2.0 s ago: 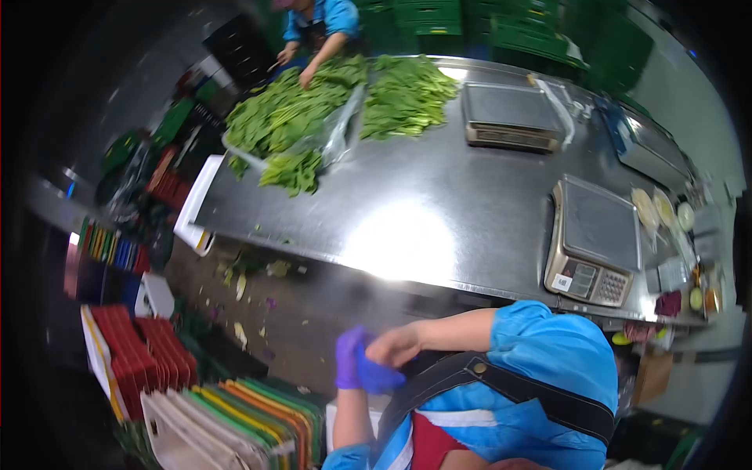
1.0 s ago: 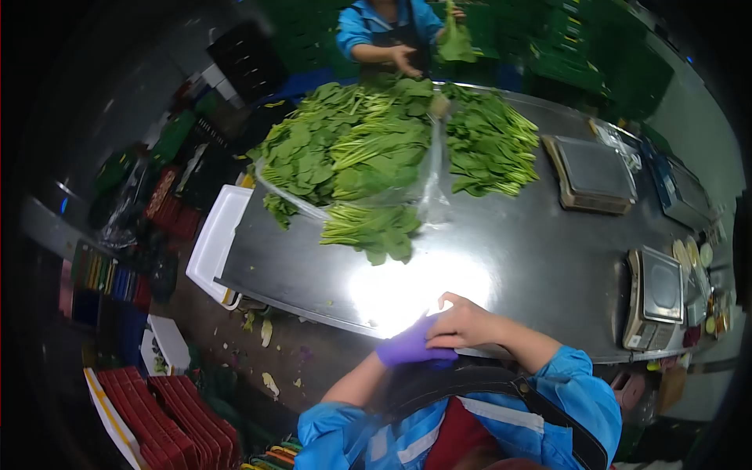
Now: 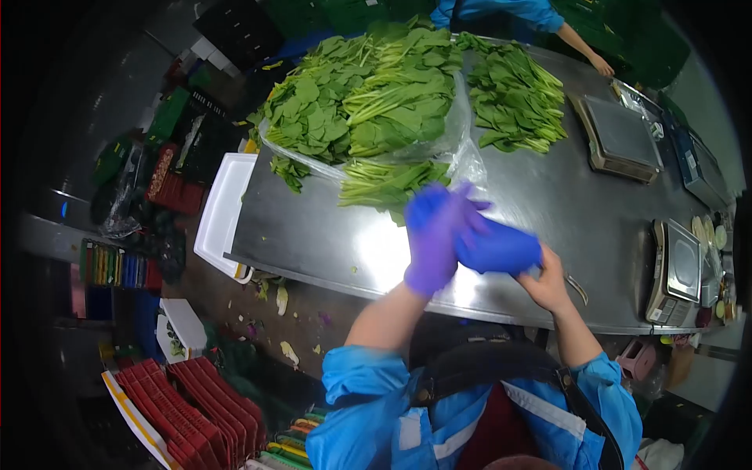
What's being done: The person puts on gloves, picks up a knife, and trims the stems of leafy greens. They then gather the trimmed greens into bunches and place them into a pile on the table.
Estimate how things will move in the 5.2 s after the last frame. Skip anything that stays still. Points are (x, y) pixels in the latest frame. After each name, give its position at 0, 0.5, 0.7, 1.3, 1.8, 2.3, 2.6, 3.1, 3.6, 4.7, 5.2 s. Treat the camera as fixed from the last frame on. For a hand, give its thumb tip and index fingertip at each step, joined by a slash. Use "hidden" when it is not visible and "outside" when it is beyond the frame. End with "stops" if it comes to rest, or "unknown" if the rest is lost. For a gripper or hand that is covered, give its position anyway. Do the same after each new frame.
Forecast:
curved knife with wooden handle: (572, 284) (572, 284) (572, 284) (572, 284) (572, 284) (572, 284) (572, 284) (572, 284) (563, 274) (307, 255) (350, 246)
left hand: (462, 208)/(470, 208) (457, 211)/(449, 201) (499, 240)/(493, 225) (479, 234)/(472, 237) (531, 246)/(529, 249) (532, 241)/(532, 249) (551, 236)/(538, 242) (574, 267)/(563, 270) (520, 300)/(514, 290) (320, 268)/(325, 274) (313, 191)/(304, 152)
right hand: (513, 272)/(517, 250) (514, 236)/(521, 215) (491, 228)/(496, 211) (521, 235)/(524, 233) (531, 273)/(527, 248) (530, 215)/(523, 202) (526, 167)/(513, 152) (580, 175)/(564, 153) (559, 284)/(569, 258) (322, 253)/(324, 246) (360, 236)/(359, 238)

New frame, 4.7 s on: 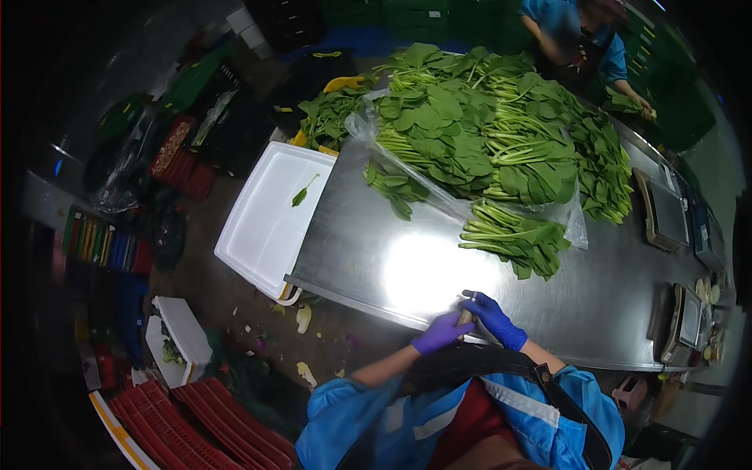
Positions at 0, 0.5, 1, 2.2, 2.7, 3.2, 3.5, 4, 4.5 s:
curved knife with wooden handle: (469, 310) (511, 302) (528, 295) (544, 313) (546, 310) (520, 293) (516, 299) (514, 283) (502, 279)
large armful of leafy greens: (429, 132) (429, 132) (433, 112) (427, 239) (415, 215) (416, 226) stops
bunch of trimmed leafy greens: hidden hidden hidden hidden hidden (428, 280) (429, 288) (443, 280) (454, 307)
left hand: (474, 323)/(469, 326) (458, 229)/(464, 183) (466, 139)/(473, 127) (457, 321)/(467, 295) (465, 267)/(464, 250) (445, 282)/(453, 270) (466, 290)/(467, 277) (480, 272)/(477, 252) (486, 287)/(486, 275)
right hand: (468, 304)/(463, 294) (505, 288)/(498, 289) (519, 298)/(513, 292) (531, 310)/(527, 305) (530, 322)/(528, 316) (510, 294)/(504, 286) (505, 295)/(497, 295) (503, 282)/(498, 265) (492, 278)/(490, 259)

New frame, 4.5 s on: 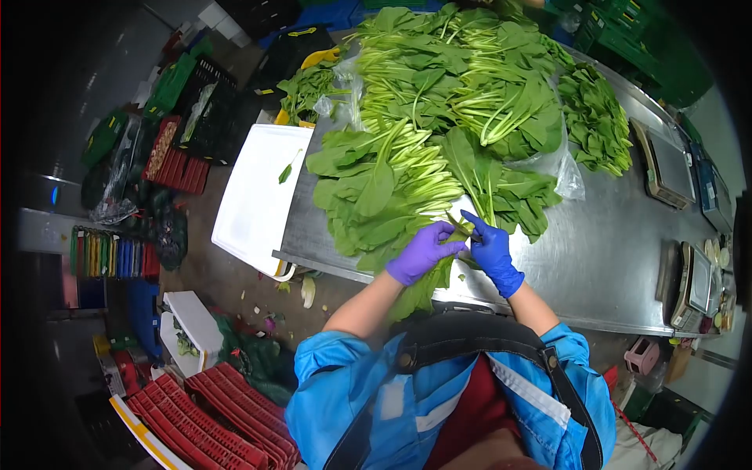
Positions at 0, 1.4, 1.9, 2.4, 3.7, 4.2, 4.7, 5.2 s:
curved knife with wooden handle: (472, 234) (490, 274) (485, 253) (488, 270) (477, 253) (498, 258) (458, 217) (499, 233)
bunch of trimmed leafy greens: (428, 268) (392, 251) (428, 282) (401, 277) (429, 283) (408, 283) (396, 263) (436, 246)
left hand: (460, 245)/(461, 232) (435, 250)/(438, 238) (460, 257)/(460, 249) (445, 262)/(445, 251) (472, 261)/(470, 248) (454, 263)/(455, 236) (439, 256)/(445, 223) (443, 243)/(456, 202)
right hand: (472, 235)/(467, 214) (487, 278)/(486, 279) (488, 260)/(482, 244) (500, 271)/(496, 268) (484, 260)/(478, 240) (489, 271)/(485, 260) (462, 225)/(464, 213) (483, 244)/(481, 247)

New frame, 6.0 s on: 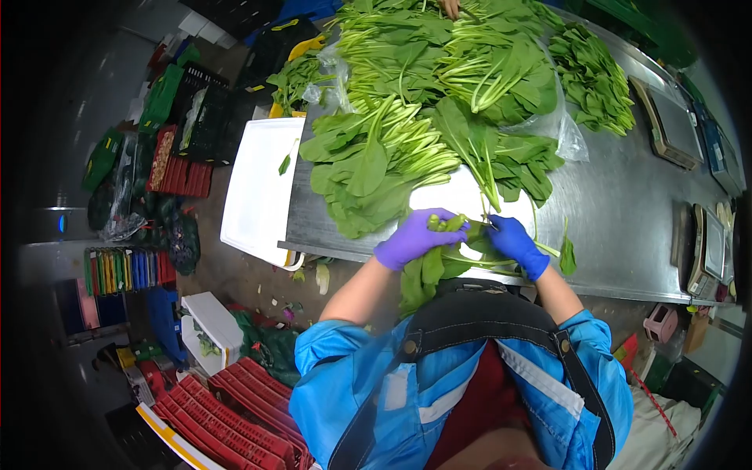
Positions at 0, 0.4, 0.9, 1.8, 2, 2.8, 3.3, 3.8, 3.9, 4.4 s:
curved knife with wooden handle: (489, 224) (473, 219) (484, 200) (536, 211) (523, 217) (516, 214) (471, 166) (498, 205) (485, 201) (516, 214)
bunch of trimmed leafy greens: (425, 261) (433, 251) (430, 240) (402, 221) (438, 236) (447, 236) (419, 204) (430, 235) (435, 239) (426, 246)
long leafy stalk: (470, 148) (470, 148) (470, 148) (463, 161) (448, 195) hidden hidden hidden hidden hidden
left hand: (460, 237)/(463, 222) (455, 229)/(455, 213) (459, 212)/(460, 186) (439, 215)/(438, 200) (465, 228)/(467, 215) (462, 212)/(463, 195) (438, 178)/(431, 168) (453, 221)/(460, 209) (459, 219)/(464, 208) (456, 226)/(460, 218)
right hand: (491, 232)/(484, 210) (457, 224)/(455, 209) (470, 207)/(463, 203) (522, 213)/(521, 212) (508, 223)/(509, 230) (500, 223)/(495, 205) (461, 171)/(463, 156) (477, 204)/(473, 180) (487, 209)/(480, 178) (501, 215)/(496, 194)

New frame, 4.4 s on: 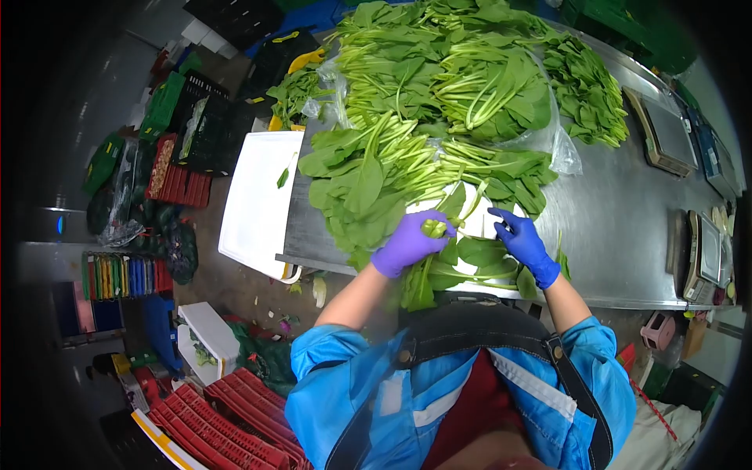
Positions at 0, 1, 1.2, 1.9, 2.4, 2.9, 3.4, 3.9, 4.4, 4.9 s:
curved knife with wooden handle: (509, 228) (554, 186) (620, 213) (616, 188) (471, 219) (480, 218) (486, 198) (443, 200) (478, 215) (486, 249)
bunch of trimmed leafy greens: (421, 261) (533, 222) (590, 239) (616, 240) stops
loose leafy stalk: hidden hidden hidden (419, 206) (427, 267) (431, 260) (437, 246) hidden hidden hidden
bunch of trimmed leafy greens: hidden hidden hidden hidden hidden hidden (406, 204) (400, 241) (390, 250) (394, 251)
left hand: (450, 241)/(454, 233) (551, 156)/(545, 142) (580, 190)/(565, 173) (439, 185)/(442, 173) (460, 232)/(460, 223) (437, 226)/(422, 196) (434, 181)/(432, 169) (431, 205)/(425, 191) (437, 218)/(439, 207) (382, 195)/(395, 193)
right hand: (495, 230)/(489, 209) (530, 211)/(539, 175) (603, 218)/(601, 209) (608, 183)/(616, 174) (473, 224)/(463, 203) (460, 230)/(463, 231) (474, 205)/(469, 202) (449, 208)/(437, 182) (469, 218)/(461, 200) (486, 264)/(489, 249)

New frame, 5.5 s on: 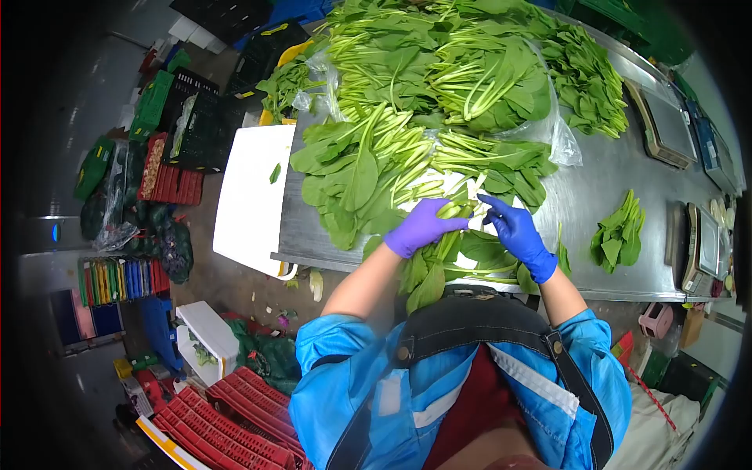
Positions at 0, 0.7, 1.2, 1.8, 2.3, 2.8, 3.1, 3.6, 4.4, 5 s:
curved knife with wooden handle: (493, 214) (492, 223) (508, 193) (461, 206) (470, 204) (500, 208) (498, 206) (491, 194) (479, 209) (497, 206)
bunch of trimmed leafy greens: (432, 256) (418, 249) (375, 225) (388, 236) (394, 240) (387, 245) (382, 241) (386, 238) (434, 254) (392, 242)
left hand: (469, 226)/(465, 217) (453, 220)/(442, 207) (408, 178)/(405, 174) (438, 210)/(437, 192) (439, 205)/(436, 189) (440, 219)/(438, 205) (416, 207)/(411, 192) (413, 206)/(413, 187) (466, 228)/(460, 214) (408, 219)/(394, 200)
right hand: (489, 219)/(481, 196) (479, 228)/(486, 221) (489, 197)/(481, 193) (470, 212)/(458, 190) (474, 211)/(459, 185) (488, 210)/(480, 186) (474, 218)/(470, 212) (485, 200)/(483, 182) (485, 218)/(473, 192) (486, 208)/(482, 194)

